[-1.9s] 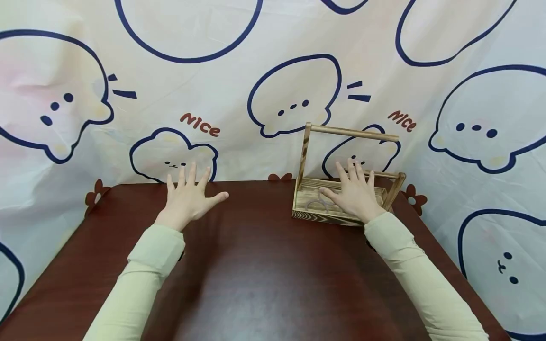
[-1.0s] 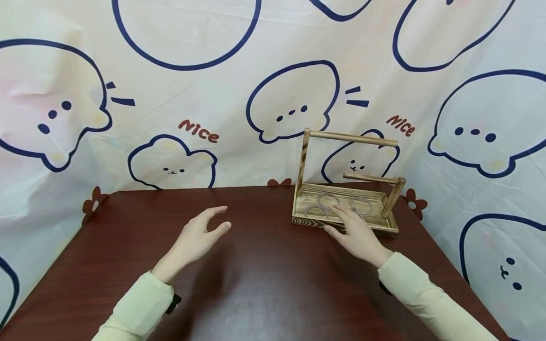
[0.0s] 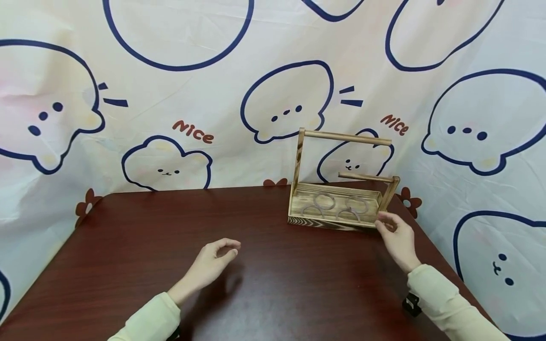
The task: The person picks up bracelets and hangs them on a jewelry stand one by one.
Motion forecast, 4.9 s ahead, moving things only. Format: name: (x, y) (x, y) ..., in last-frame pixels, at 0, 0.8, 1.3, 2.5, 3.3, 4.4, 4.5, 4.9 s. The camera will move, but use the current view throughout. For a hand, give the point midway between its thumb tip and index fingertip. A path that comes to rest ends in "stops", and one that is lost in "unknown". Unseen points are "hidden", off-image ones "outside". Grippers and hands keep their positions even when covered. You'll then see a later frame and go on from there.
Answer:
wooden jewelry stand: (339, 200) (338, 201) (338, 201) (330, 204) (330, 203) (312, 208) (310, 209) (304, 210)
translucent lilac bangle: (357, 205) (357, 205) (356, 206) (348, 207) (349, 206) (332, 209) (330, 210) (324, 211)
translucent lilac bangle: (348, 217) (348, 217) (348, 218) (342, 218) (342, 219) (325, 223) (323, 223) (318, 224)
left hand: (234, 249) (241, 256) (243, 257) (276, 219) (284, 209) (265, 217) (263, 218) (256, 220)
right hand: (371, 216) (377, 209) (374, 213) (368, 213) (366, 215) (350, 218) (348, 218) unknown

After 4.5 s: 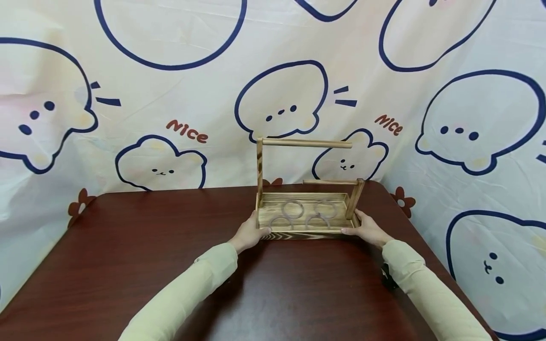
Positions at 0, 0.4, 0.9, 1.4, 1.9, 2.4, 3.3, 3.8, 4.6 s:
wooden jewelry stand: (305, 208) (299, 209) (293, 211) (285, 215) (278, 220) (271, 226) (265, 231) stops
translucent lilac bangle: (324, 209) (318, 210) (314, 212) (308, 216) (302, 221) (295, 224) (290, 229) stops
translucent lilac bangle: (317, 223) (312, 224) (306, 225) (300, 231) (293, 237) (286, 243) (281, 248) stops
left hand: (257, 218) (251, 220) (244, 223) (236, 228) (226, 235) (217, 243) unknown

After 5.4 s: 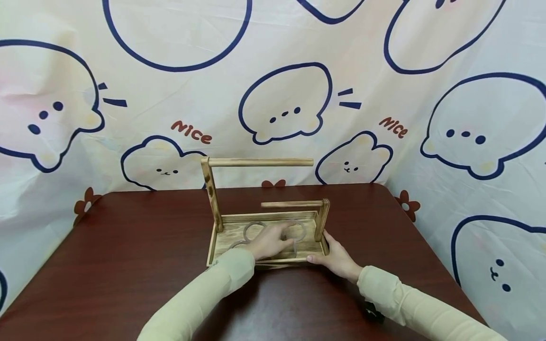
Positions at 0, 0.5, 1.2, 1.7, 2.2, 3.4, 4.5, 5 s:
translucent lilac bangle: (293, 231) (294, 231) (299, 232) (302, 233) (302, 234) (300, 233) (300, 243) (294, 245)
left hand: (291, 231) (295, 228) (299, 231) (301, 233) (301, 234) (300, 227) (296, 242) (293, 243)

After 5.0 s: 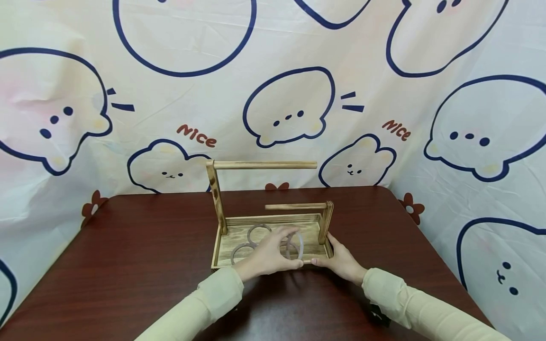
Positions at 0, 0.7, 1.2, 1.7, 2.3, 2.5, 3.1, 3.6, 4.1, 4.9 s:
translucent lilac bangle: (298, 247) (273, 245) (257, 237) (254, 227) (256, 218) (257, 215) (268, 211) (278, 209) (283, 207) (295, 203)
left hand: (297, 245) (273, 243) (256, 234) (253, 225) (255, 216) (256, 212) (267, 209) (276, 208) (281, 207) (293, 204)

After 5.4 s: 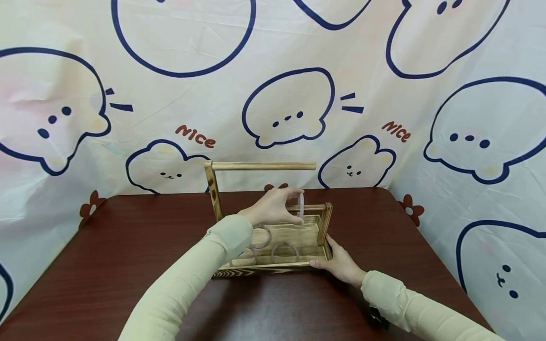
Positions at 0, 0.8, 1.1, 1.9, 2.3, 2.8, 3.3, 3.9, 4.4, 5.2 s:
translucent lilac bangle: (301, 207) (311, 209) (312, 212) (311, 212) stops
left hand: (299, 207) (308, 211) (309, 213) (309, 212) (310, 206) (308, 200) (302, 194) (285, 199) (263, 220) (262, 246)

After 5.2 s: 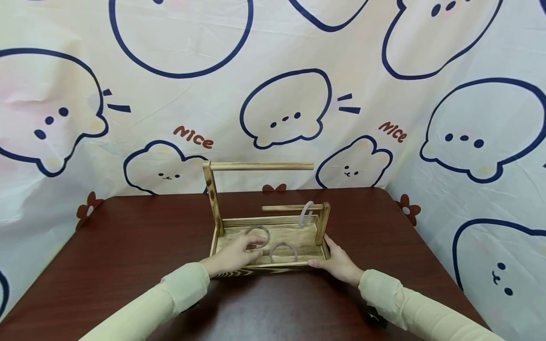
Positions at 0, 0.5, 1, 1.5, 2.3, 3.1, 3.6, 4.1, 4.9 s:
translucent lilac bangle: (283, 254) (283, 254) (283, 254) (284, 251) (287, 246) (288, 245) (288, 245) stops
left hand: (260, 246) (275, 244) (277, 251) (279, 248) (283, 243) (288, 245) (288, 246) (286, 243) (283, 241)

